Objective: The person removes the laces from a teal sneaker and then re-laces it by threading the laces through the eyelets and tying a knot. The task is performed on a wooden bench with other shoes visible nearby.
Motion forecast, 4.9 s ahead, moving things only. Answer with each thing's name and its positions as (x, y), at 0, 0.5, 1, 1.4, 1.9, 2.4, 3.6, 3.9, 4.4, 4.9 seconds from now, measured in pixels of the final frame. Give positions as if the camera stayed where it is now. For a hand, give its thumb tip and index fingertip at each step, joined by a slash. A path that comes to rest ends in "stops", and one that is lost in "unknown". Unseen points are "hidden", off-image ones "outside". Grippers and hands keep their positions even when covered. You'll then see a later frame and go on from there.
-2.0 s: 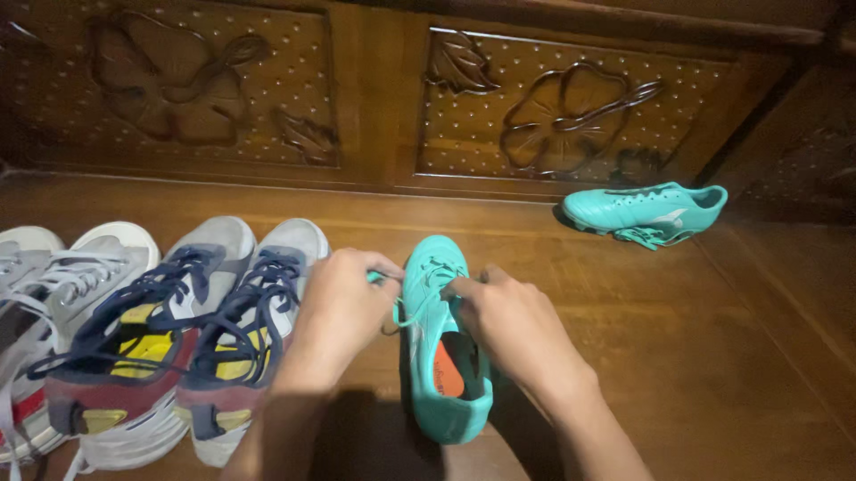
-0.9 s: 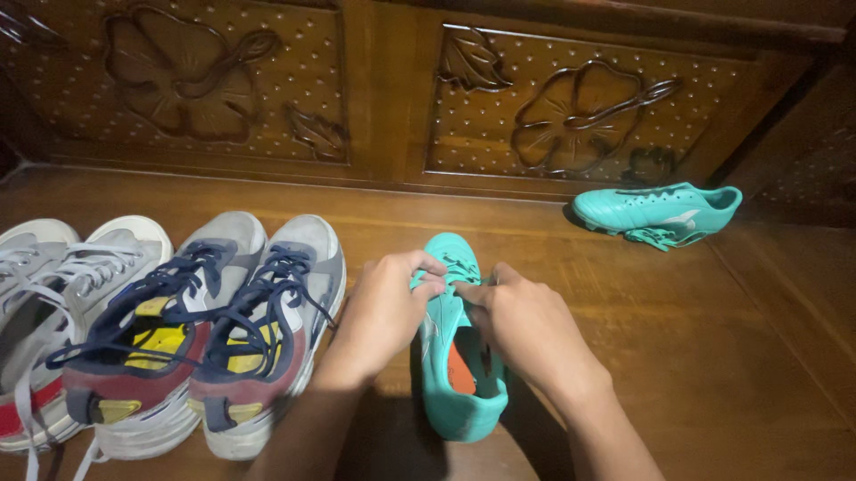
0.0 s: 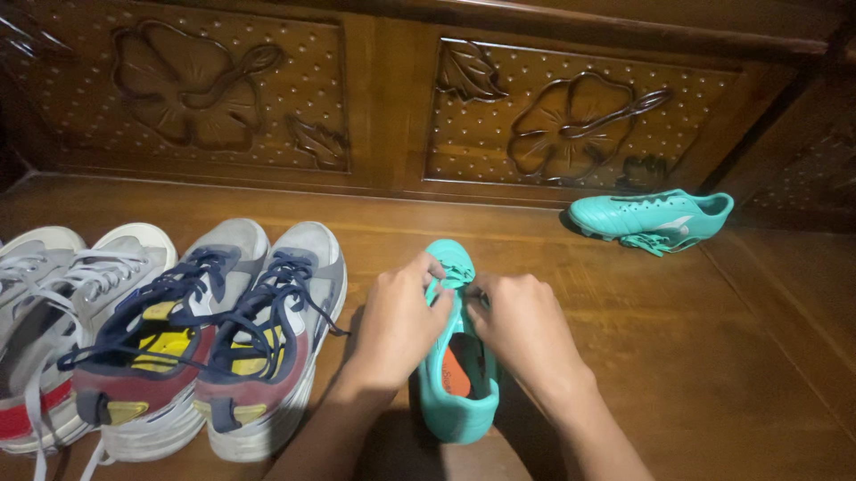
teal shoelace: (453, 278) (483, 277) (470, 287) (468, 288) (467, 285) (468, 287) (506, 296) (477, 299) (449, 297) (464, 291)
left hand: (449, 291)/(437, 277) (463, 317)/(461, 284) (465, 318)/(455, 293) (462, 315)/(456, 296) (465, 315)/(456, 297) (463, 316)/(454, 295) (457, 309)/(440, 286) (453, 319)/(441, 291) (447, 333)/(441, 296) (450, 333)/(440, 277)
right hand: (472, 304)/(472, 295) (642, 187)/(644, 187) (487, 307)/(481, 294) (487, 310)/(488, 302) (488, 306)/(480, 300) (489, 308)/(486, 308) (581, 214)/(569, 240) (502, 288)/(497, 280) (454, 324)/(451, 307) (496, 278)/(479, 291)

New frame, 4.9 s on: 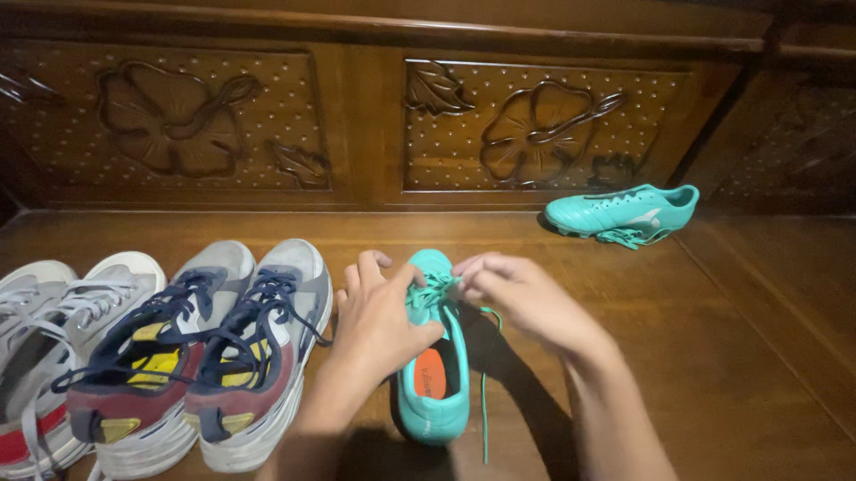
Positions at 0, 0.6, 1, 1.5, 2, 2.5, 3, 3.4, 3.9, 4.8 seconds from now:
teal shoelace: (443, 290) (457, 310) (466, 264) (471, 285) (496, 291) (502, 296) (454, 287) (445, 296) (449, 288) (395, 286)
left hand: (432, 331)/(420, 279) (435, 315)/(415, 276) (451, 290)/(456, 283) (433, 267)/(423, 256) (475, 298)/(483, 272) (479, 307)/(483, 310) (400, 227)/(390, 212) (393, 246)/(402, 235) (451, 318)/(445, 304) (268, 215)/(269, 214)
right hand: (471, 276)/(458, 289) (727, 330)/(735, 339) (552, 206)/(531, 206) (648, 201)/(635, 213) (614, 200)/(614, 182) (602, 203)/(606, 188) (505, 274)/(499, 266) (485, 312)/(477, 308) (475, 309)/(470, 308) (449, 324)/(441, 300)

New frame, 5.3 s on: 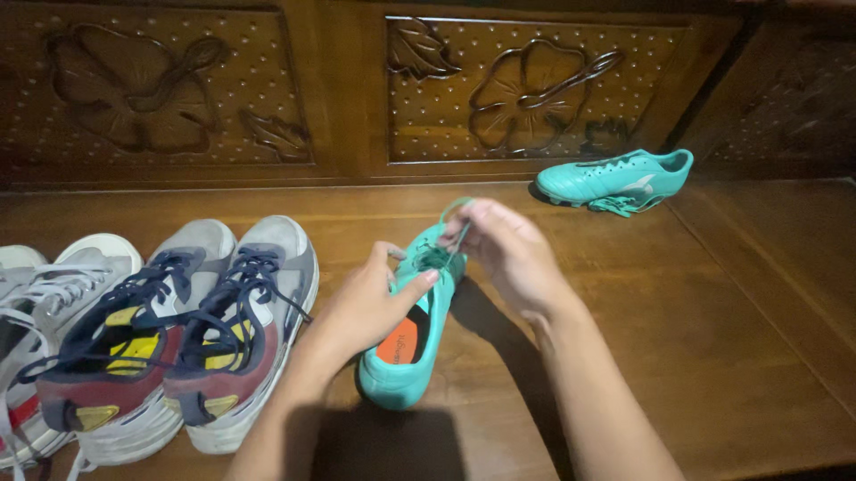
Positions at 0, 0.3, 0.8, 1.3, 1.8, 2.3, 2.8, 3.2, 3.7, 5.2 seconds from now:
teal soccer shoe: (408, 318) (423, 310) (425, 312) (425, 312) (425, 312) (423, 313) (425, 313) (422, 312) (425, 311) (432, 311)
teal shoelace: (440, 247) (452, 250) (423, 264) (397, 243) (390, 231) (406, 251) (409, 251) (403, 250) (403, 254) (457, 256)
left hand: (431, 278)/(397, 259) (427, 275)/(395, 266) (396, 235)/(401, 234) (374, 227)/(361, 218) (418, 254)/(419, 242) (402, 268)/(399, 263) (401, 267)/(399, 267) (399, 272)/(397, 270) (413, 296)/(382, 262) (441, 273)/(443, 271)
right hand: (478, 212)/(461, 220) (545, 182)/(531, 177) (476, 226)/(487, 200) (425, 233)/(414, 230) (419, 232)/(402, 222) (420, 289)/(425, 274) (423, 287)/(424, 272) (426, 287)/(426, 273) (425, 281)/(429, 271) (618, 164)/(612, 161)

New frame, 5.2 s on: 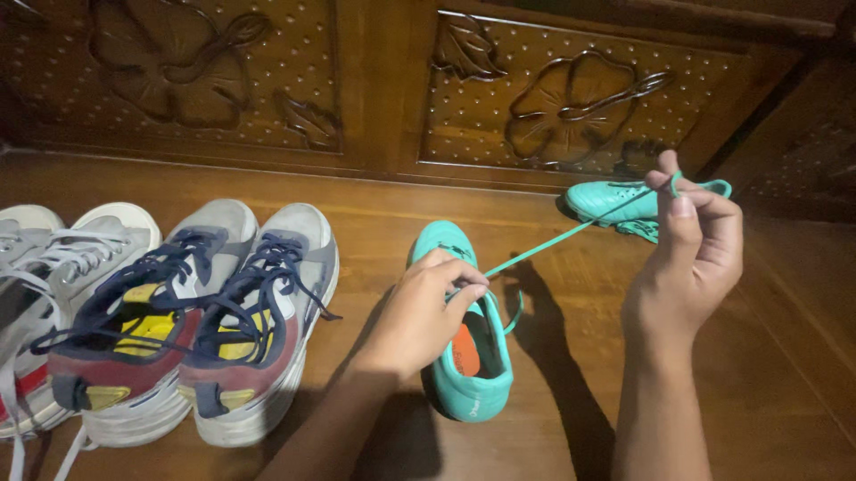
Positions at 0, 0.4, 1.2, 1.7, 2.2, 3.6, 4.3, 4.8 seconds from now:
teal soccer shoe: (463, 325) (461, 322) (461, 322) (461, 322) (461, 322) (458, 314) (449, 308) (455, 305)
teal shoelace: (498, 271) (471, 271) (459, 277) (460, 275) (462, 276) (457, 265) (452, 254) (455, 255)
left hand: (478, 286)/(478, 284) (400, 219)/(408, 204) (435, 288)/(433, 287) (444, 291)/(441, 283) (450, 293)/(441, 287) (454, 306)/(441, 285) (443, 302)/(436, 275) (448, 289)/(437, 267)
right hand: (687, 196)/(679, 191) (673, 196)/(666, 198) (522, 270)/(506, 253) (514, 278)/(505, 269) (508, 292)/(501, 271) (479, 308)/(480, 269) (473, 265)/(469, 260) (469, 267)/(478, 249)

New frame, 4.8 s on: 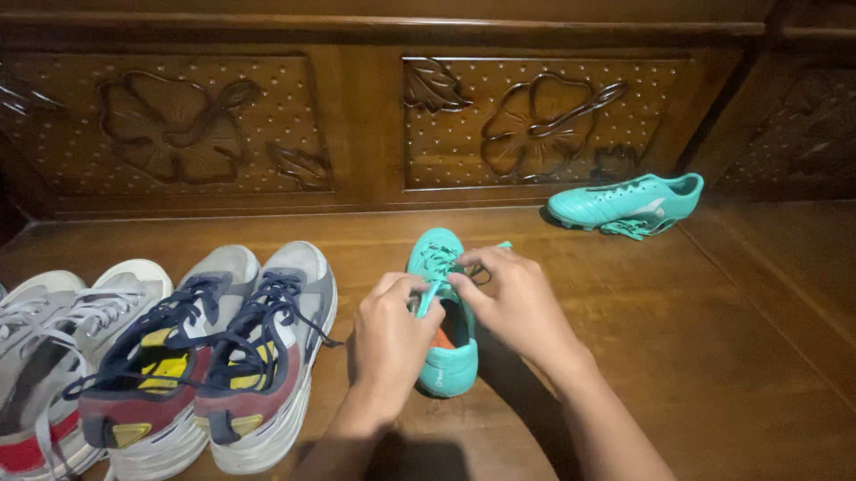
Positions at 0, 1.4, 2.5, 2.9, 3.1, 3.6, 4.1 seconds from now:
teal soccer shoe: (444, 315) (440, 312) (441, 310) (438, 308) (431, 276) (434, 237) (436, 223)
teal shoelace: (440, 269) (438, 269) (438, 260) (442, 268) (438, 247) (442, 226) (462, 238)
left hand: (437, 301)/(425, 282) (430, 314)/(429, 300) (440, 306)/(422, 275) (431, 280)/(421, 290) (421, 276)/(408, 254) (417, 268)/(385, 236) (404, 268)/(382, 238)
right hand: (454, 278)/(461, 261) (445, 318)/(448, 264) (455, 272)/(452, 266) (450, 303)/(466, 299) (453, 298)/(451, 283) (466, 287)/(458, 238) (509, 263)/(493, 212)

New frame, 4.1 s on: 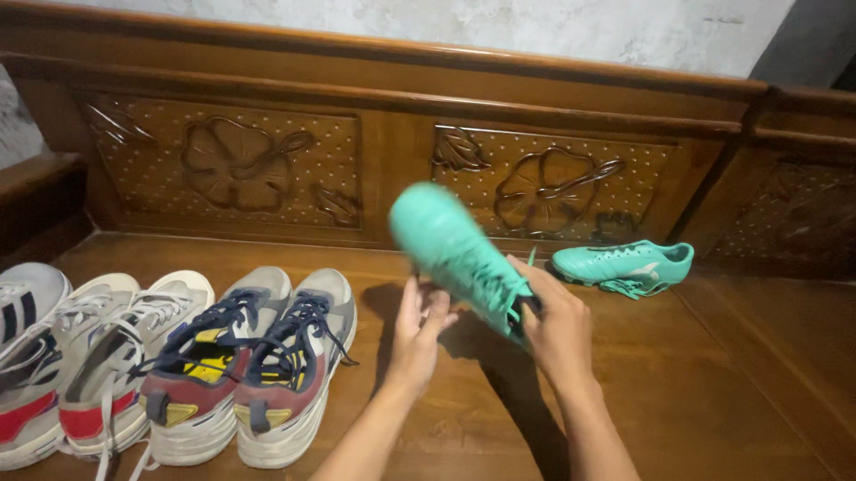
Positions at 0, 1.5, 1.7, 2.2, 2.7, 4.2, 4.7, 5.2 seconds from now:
teal soccer shoe: (465, 263) (818, 441) (820, 439) (821, 469) stops
teal soccer shoe: (622, 263) (622, 263) (622, 263) (637, 265) (633, 265) (445, 396) stops
teal shoelace: (487, 278) (813, 424) stops
teal shoelace: (625, 287) (625, 287) (625, 287) (625, 287) (637, 297) (421, 301) (432, 318) (436, 312)
left hand: (437, 296)/(418, 272) (801, 435)/(790, 422) (784, 398)/(773, 379) (657, 317)/(664, 296) (637, 292)/(637, 291) (426, 305)/(422, 300) (435, 316)/(437, 307) (428, 315)/(428, 304)
right hand: (525, 302)/(515, 258) (850, 447)/outside (848, 394)/outside (693, 279)/(701, 248) (661, 284)/(684, 274) (440, 322)/(456, 306) (439, 318)/(442, 316) (469, 289)/(465, 282)

